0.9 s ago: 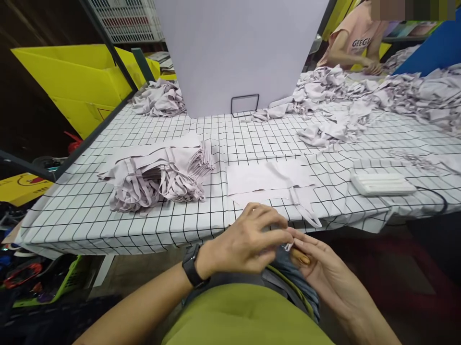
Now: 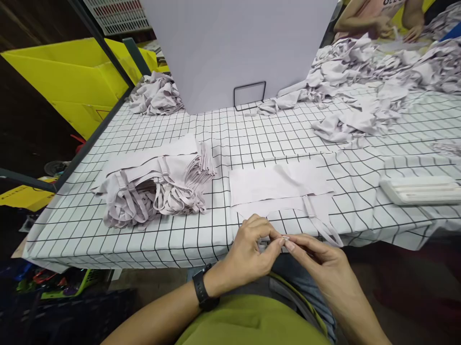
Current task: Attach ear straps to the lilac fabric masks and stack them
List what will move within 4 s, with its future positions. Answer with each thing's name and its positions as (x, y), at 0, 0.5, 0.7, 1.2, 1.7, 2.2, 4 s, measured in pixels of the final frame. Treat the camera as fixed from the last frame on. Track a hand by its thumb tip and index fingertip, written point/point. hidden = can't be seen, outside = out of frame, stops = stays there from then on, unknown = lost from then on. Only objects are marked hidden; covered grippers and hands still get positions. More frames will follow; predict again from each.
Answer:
lilac fabric piece with straps: (279, 192) (280, 188) (280, 188) (280, 186) (279, 185) (278, 185) (150, 179)
left hand: (283, 239)/(282, 250) (266, 211)/(270, 207) (262, 199)/(261, 201) (263, 195)/(263, 200) (263, 194)/(262, 201) (260, 196)/(261, 203) (28, 164)/(27, 169)
right hand: (286, 243)/(281, 241) (282, 214)/(283, 222) (272, 204)/(277, 217) (266, 189)/(276, 200) (267, 189)/(274, 198) (264, 190)/(273, 202) (179, 130)/(193, 131)

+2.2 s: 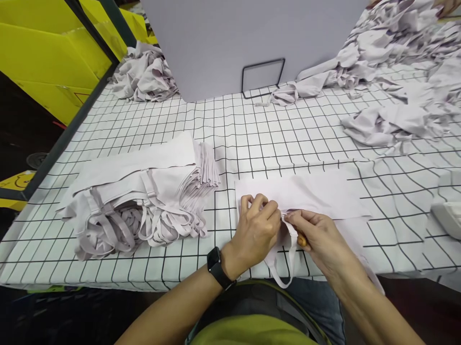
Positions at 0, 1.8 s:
lilac fabric piece with straps: (299, 204) (129, 203)
left hand: (274, 216)/(274, 226) outside
right hand: (282, 214)/(293, 228) (164, 140)/(187, 136)

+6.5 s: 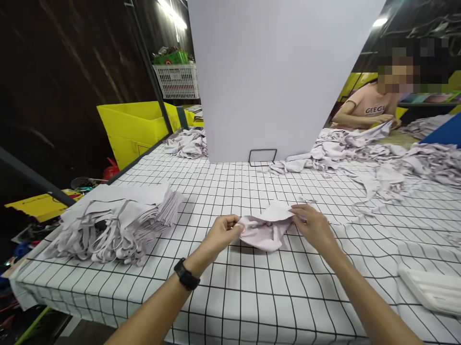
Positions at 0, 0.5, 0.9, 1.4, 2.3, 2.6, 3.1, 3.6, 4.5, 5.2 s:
lilac fabric piece with straps: (265, 228) (275, 231) (276, 235) (270, 236) (272, 249) (273, 257) (276, 265) (265, 286) (285, 222) (343, 199)
left hand: (248, 226)/(249, 229) (239, 211)/(243, 214) (244, 214)/(243, 220) (243, 214)/(236, 222) (226, 243)/(236, 250) (235, 231)/(248, 230) (294, 232)/(283, 250) (291, 280)/(290, 256) (227, 190)/(222, 193) (216, 136)/(229, 131)
right hand: (293, 215)/(285, 214) (318, 218)/(316, 217) (319, 221)/(318, 222) (302, 216)/(304, 226) (298, 220)/(298, 228) (302, 217)/(302, 224) (304, 234)/(296, 233) unknown

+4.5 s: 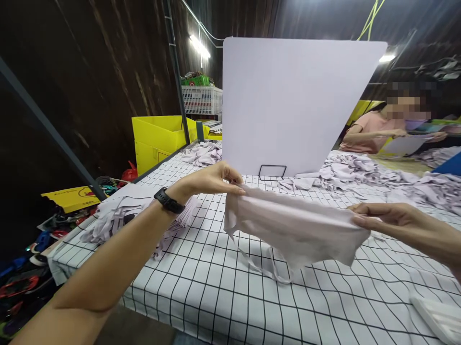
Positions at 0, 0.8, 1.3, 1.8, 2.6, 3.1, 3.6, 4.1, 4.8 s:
lilac fabric piece with straps: (295, 228) (341, 204) hidden (283, 279) (273, 266) (269, 263) (279, 269) stops
left hand: (248, 195)/(242, 199) (249, 153)/(259, 151) (229, 183)/(249, 177) (232, 239)/(234, 234) (342, 322)/(337, 290) (340, 320)/(338, 290) (347, 313)/(350, 295) outside outside

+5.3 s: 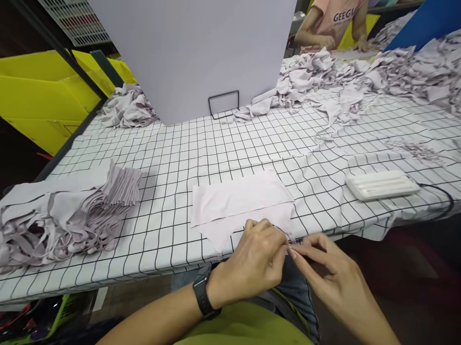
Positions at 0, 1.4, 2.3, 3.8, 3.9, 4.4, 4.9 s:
lilac fabric piece with straps: (243, 206) (242, 198) (245, 200) (238, 214) (236, 215) (232, 215) (237, 207)
left hand: (283, 247)/(286, 256) (265, 204)/(265, 210) (268, 210)/(271, 208) (234, 248)/(227, 244) (234, 247)/(226, 243) (249, 279)/(259, 278) (248, 250)/(249, 250)
right hand: (291, 253)/(283, 247) (272, 197)/(277, 210) unknown

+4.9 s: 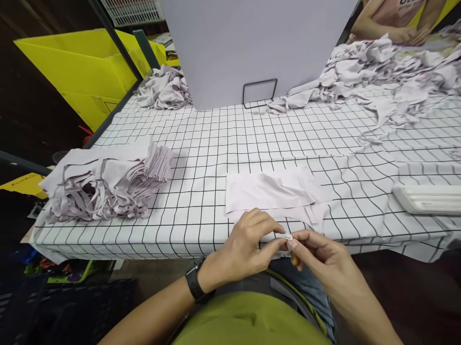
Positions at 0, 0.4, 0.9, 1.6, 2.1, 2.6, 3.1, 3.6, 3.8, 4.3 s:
left hand: (284, 240)/(285, 241) (281, 231)/(276, 237) (263, 209)/(261, 210) (268, 203)/(267, 210) (266, 206)/(264, 215) (260, 210)/(259, 218) (238, 181)/(241, 178) (234, 179)/(233, 182) (235, 177)/(237, 178) (238, 176)/(241, 178)
right hand: (287, 237)/(284, 246) (280, 233)/(278, 238) (279, 217)/(284, 231) (272, 197)/(275, 210) (265, 200)/(277, 214) (258, 213)/(272, 230) (296, 168)/(298, 169) (307, 170)/(311, 176) (312, 169)/(317, 174) (311, 171)/(316, 174)

